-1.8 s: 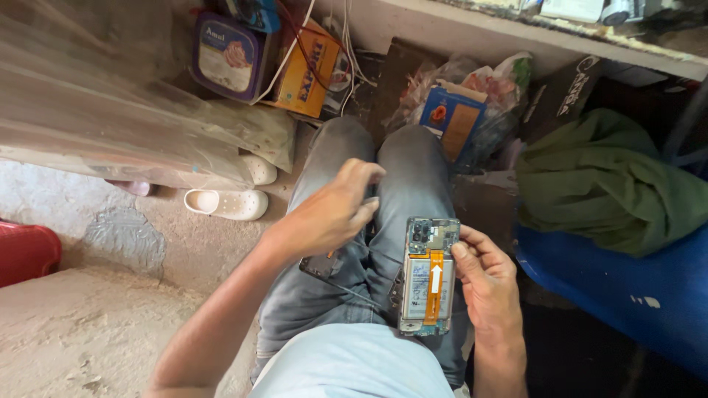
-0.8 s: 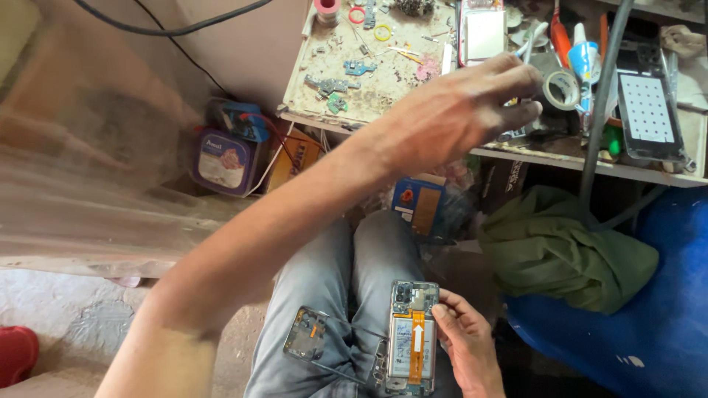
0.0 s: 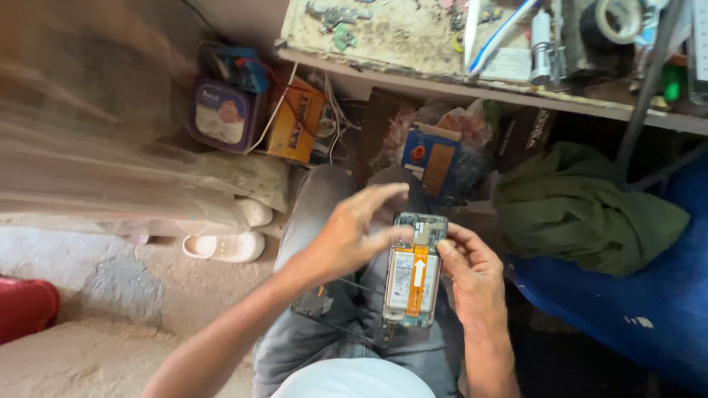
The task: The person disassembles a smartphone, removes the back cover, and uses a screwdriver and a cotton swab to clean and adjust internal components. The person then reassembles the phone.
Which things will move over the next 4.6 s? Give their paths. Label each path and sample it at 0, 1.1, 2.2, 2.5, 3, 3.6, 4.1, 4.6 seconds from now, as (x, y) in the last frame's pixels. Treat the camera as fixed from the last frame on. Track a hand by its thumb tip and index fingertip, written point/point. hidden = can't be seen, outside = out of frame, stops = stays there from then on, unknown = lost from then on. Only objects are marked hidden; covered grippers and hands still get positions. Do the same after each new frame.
opened smartphone with orange flex cable: (415, 270) (400, 258) stops
silver precision screwdriver: (541, 44) (537, 42) (459, 235) (445, 234) (436, 237) (437, 236) (433, 239) (429, 235)
left hand: (410, 231)/(407, 186) (395, 247)/(385, 209) stops
right hand: (444, 245)/(440, 228) (543, 82)/(557, 73) (480, 232)/(496, 221) (460, 234)/(475, 222) (448, 236)/(464, 223) (449, 236)/(465, 223) (443, 234)/(460, 228) (421, 251)/(421, 238)

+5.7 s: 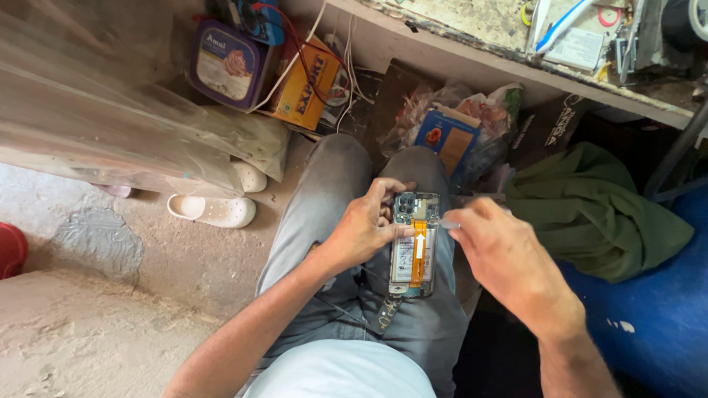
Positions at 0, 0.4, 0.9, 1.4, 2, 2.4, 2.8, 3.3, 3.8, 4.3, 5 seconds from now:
silver precision screwdriver: (465, 222) (468, 220) (473, 224) (515, 169) (484, 42) (485, 84) (485, 120) (486, 159) (453, 205) (458, 215) (464, 213)
left hand: (411, 231)/(404, 191) (410, 230)/(404, 191) (411, 233)/(408, 190) (410, 233)/(405, 181) (410, 230)/(407, 183) (410, 231)/(407, 180) (411, 231)/(408, 177) (403, 233)/(398, 187) (402, 233)/(398, 187) (405, 232)/(395, 187) (398, 207)/(400, 198)
right hand: (455, 232)/(450, 215) (455, 234)/(453, 210) (468, 238)/(458, 224) (512, 182)/(532, 167) (491, 57)/(471, 11) (468, 62)/(444, 5) (479, 62)/outside (476, 169)/(472, 157) (440, 207)/(442, 190) (438, 216)/(445, 205) (438, 213)/(445, 208)

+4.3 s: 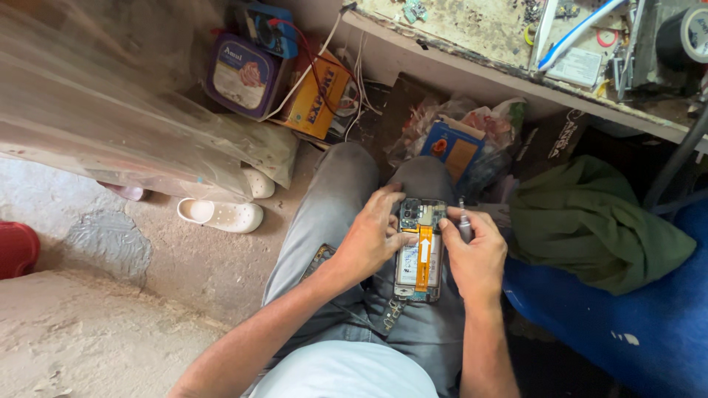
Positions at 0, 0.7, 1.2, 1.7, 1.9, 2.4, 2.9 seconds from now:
left hand: (413, 239)/(403, 195) (406, 214)/(408, 206) (398, 210)/(403, 199) (400, 212)/(404, 200) (406, 216)/(408, 203) (411, 210)/(406, 206) (400, 171)/(396, 167)
right hand: (445, 224)/(452, 213) (445, 221)/(452, 216) (445, 218)/(448, 209) (451, 238)/(456, 226) (451, 237)/(456, 226) stops

